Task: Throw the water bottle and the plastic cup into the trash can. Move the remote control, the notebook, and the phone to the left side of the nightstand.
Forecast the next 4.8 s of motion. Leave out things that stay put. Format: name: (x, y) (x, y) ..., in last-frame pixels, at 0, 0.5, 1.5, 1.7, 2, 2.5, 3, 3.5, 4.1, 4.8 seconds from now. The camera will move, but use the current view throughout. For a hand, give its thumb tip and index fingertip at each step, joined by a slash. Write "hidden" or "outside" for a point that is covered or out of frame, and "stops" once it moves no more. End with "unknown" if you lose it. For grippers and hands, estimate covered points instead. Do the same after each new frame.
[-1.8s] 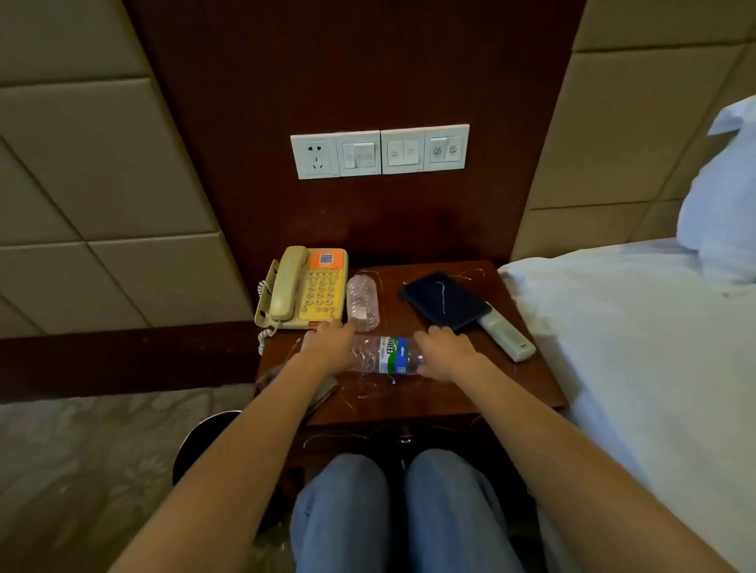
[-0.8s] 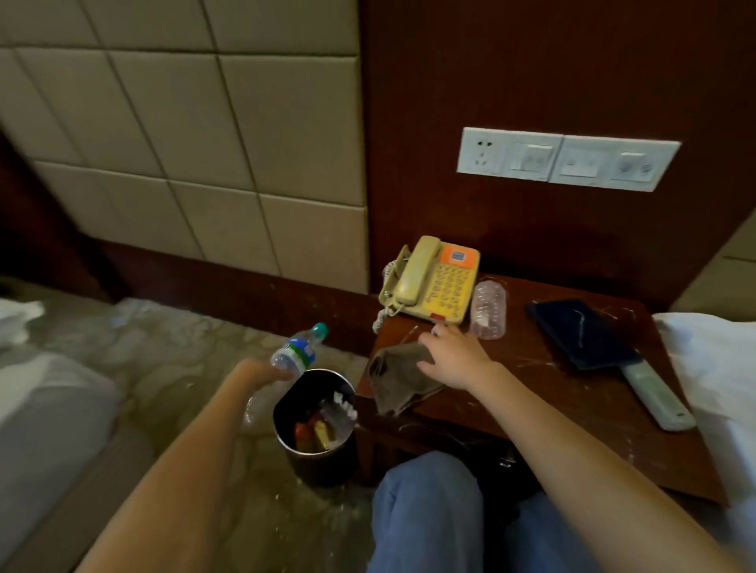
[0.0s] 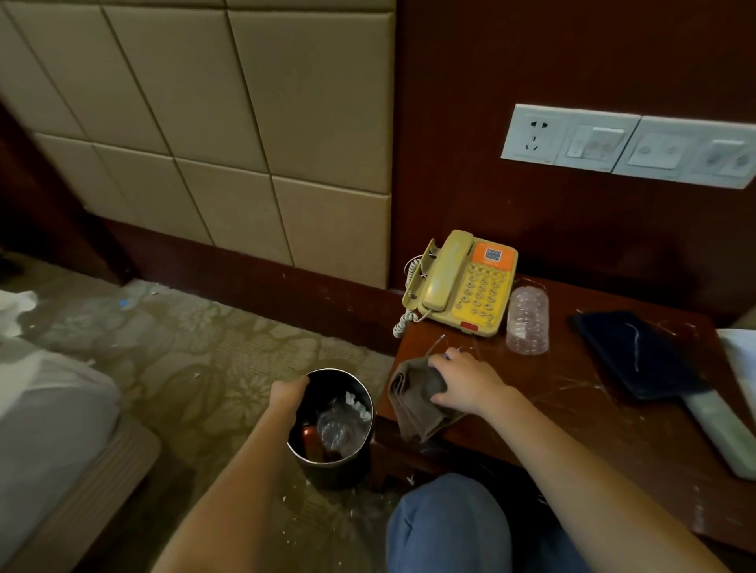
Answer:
clear plastic cup: (528, 320) (528, 320) (524, 333) (463, 325) (331, 354) (305, 431) hidden hidden hidden hidden
white remote control: (722, 432) (722, 432) (722, 432) (722, 432) (722, 432) (722, 432) (722, 432) (722, 432) (708, 413) (709, 400)
dark blue notebook: (635, 354) (635, 354) (635, 354) (635, 354) (635, 354) (635, 354) (635, 354) (635, 354) (645, 346) (654, 310)
gray-brown rag: (423, 397) (423, 397) (423, 397) (423, 397) (423, 397) (423, 397) (436, 383) (486, 392) stops
left hand: (309, 383)/(300, 394) (485, 325)/(474, 308) (496, 322)/(495, 327) (435, 312)/(436, 316) (289, 347)/(297, 354) (327, 354)/(325, 362) (452, 402)/(440, 374) (512, 389)/(498, 377) (651, 393)/(657, 354) (610, 310)/(617, 299)
right hand: (429, 394)/(426, 359) (523, 379)/(525, 353) (530, 340)/(533, 317) (473, 328)/(477, 303) (393, 378)/(391, 345) (425, 389)/(422, 361) (514, 420)/(508, 398) (687, 427)/(695, 388) (695, 419)/(719, 380) (692, 396)/(722, 375)

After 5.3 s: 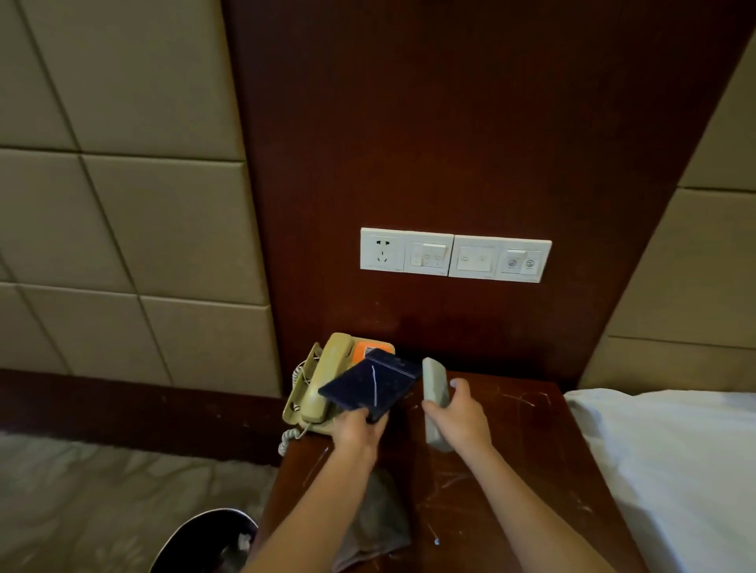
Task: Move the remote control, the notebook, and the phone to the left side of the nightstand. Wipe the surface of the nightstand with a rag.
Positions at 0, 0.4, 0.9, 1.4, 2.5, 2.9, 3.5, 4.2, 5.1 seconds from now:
white remote control: (436, 403) (406, 385) (382, 369) (371, 381) (351, 373) stops
dark blue notebook: (371, 384) (369, 390) (365, 383) (349, 378) stops
yellow corded telephone: (335, 380) (335, 380) (335, 380) (335, 380) (321, 383) stops
gray-brown rag: (373, 520) (373, 520) (373, 520) (373, 520) (373, 520) (373, 520) (356, 525) outside (391, 560)
left hand: (369, 413)/(360, 398) (387, 421)/(388, 415) (361, 423)/(375, 419) (326, 392)/(331, 396) (279, 405)/(281, 406) (279, 399)/(278, 408) (343, 479)/(351, 448) (422, 499)/(408, 503) (387, 570)/(370, 522)
right hand: (423, 400)/(450, 380) (397, 384)/(424, 371) (375, 371)/(401, 359) (385, 369)/(406, 358) (363, 367)/(365, 370) (368, 368)/(385, 372) (369, 486)/(371, 477) (440, 503)/(438, 511) outside/(400, 529)

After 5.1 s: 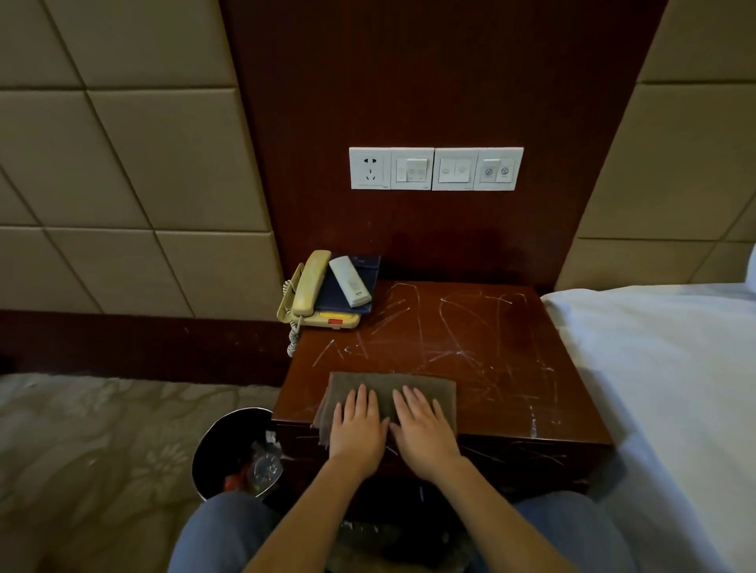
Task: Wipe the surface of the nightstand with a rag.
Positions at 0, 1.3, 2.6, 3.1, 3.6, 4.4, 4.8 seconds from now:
gray-brown rag: (387, 405) (359, 396) (354, 380) (415, 406) (438, 392) (337, 368) (421, 370)
left hand: (385, 412)/(370, 385) (350, 404)/(339, 375) (344, 381)/(332, 356) (412, 414)/(399, 383) (430, 400)/(422, 371) (330, 364)/(320, 342) (427, 367)/(414, 343)
right hand: (390, 418)/(395, 386) (364, 405)/(364, 379) (356, 383)/(358, 360) (426, 423)/(426, 393) (440, 405)/(448, 378) (337, 367)/(339, 346) (435, 373)/(436, 350)

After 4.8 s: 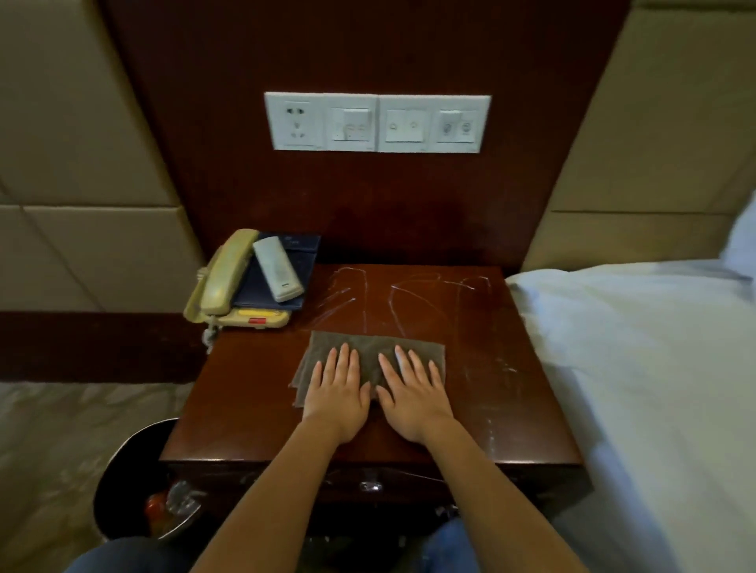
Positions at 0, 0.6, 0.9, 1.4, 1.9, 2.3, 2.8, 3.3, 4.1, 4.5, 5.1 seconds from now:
gray-brown rag: (370, 369) (492, 386) (471, 386) (259, 393) (253, 412) (411, 418) (502, 418) (426, 415) (266, 428) (413, 435) (474, 431)
left hand: (367, 375)/(353, 343) (498, 400)/(484, 363) (466, 401)/(454, 363) (253, 410)/(243, 374) (249, 427)/(233, 392) (408, 428)/(387, 388) (514, 435)/(491, 391) (419, 432)/(410, 390) (264, 442)/(248, 402) (414, 449)/(397, 405) (473, 423)/(456, 382)
right hand: (377, 381)/(380, 351) (507, 404)/(513, 371) (478, 408)/(488, 374) (266, 411)/(276, 375) (263, 429)/(267, 392) (421, 432)/(420, 396) (525, 440)/(528, 401) (433, 437)/(443, 397) (279, 451)/(284, 409) (429, 459)/(431, 414) (485, 418)/(507, 392)

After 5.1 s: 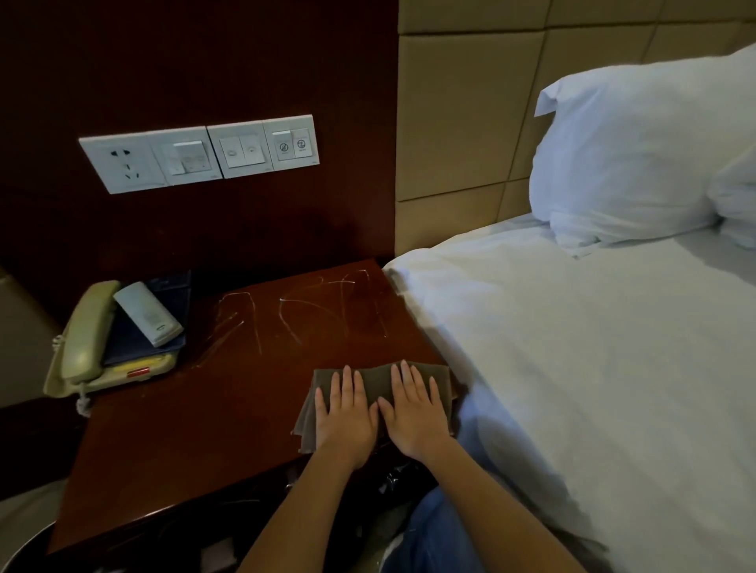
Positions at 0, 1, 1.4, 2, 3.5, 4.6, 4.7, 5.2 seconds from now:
gray-brown rag: (374, 403) (353, 295) (351, 284) (344, 348) (337, 317) (343, 313) (344, 328) (342, 412)
left hand: (373, 397)/(353, 367) (353, 287)/(339, 272) (351, 276)/(338, 262) (341, 344)/(325, 320) (332, 310)/(323, 291) (339, 307)/(328, 287) (339, 323)/(328, 301) (340, 409)/(323, 378)
right hand: (376, 388)/(395, 361) (360, 284)/(369, 267) (356, 274)/(365, 258) (344, 334)/(351, 316) (336, 309)/(343, 289) (345, 307)/(352, 287) (345, 321)/(353, 301) (337, 406)/(352, 369)

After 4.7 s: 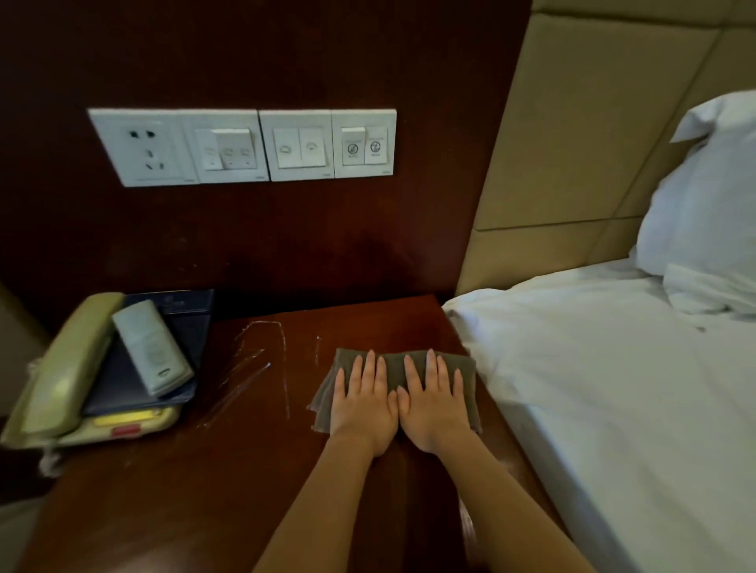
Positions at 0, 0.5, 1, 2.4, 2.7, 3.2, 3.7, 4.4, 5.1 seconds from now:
gray-brown rag: (396, 390) (397, 537) (391, 524) (297, 346) (285, 415) outside (269, 569) (268, 391) (283, 335)
left hand: (392, 385)/(378, 350) (393, 531)/(371, 473) (389, 529)/(370, 469) (290, 342)/(277, 318) (278, 409)/(259, 375) (263, 569)/(237, 505) (258, 567)/(230, 508) (256, 384)/(236, 355) (263, 330)/(245, 310)
right hand: (399, 382)/(409, 352) (402, 553)/(409, 461) (396, 520)/(408, 462) (298, 341)/(307, 316) (287, 408)/(297, 371) outside/(287, 495) (269, 562)/(284, 494) (265, 384)/(274, 351) (273, 329)/(279, 307)

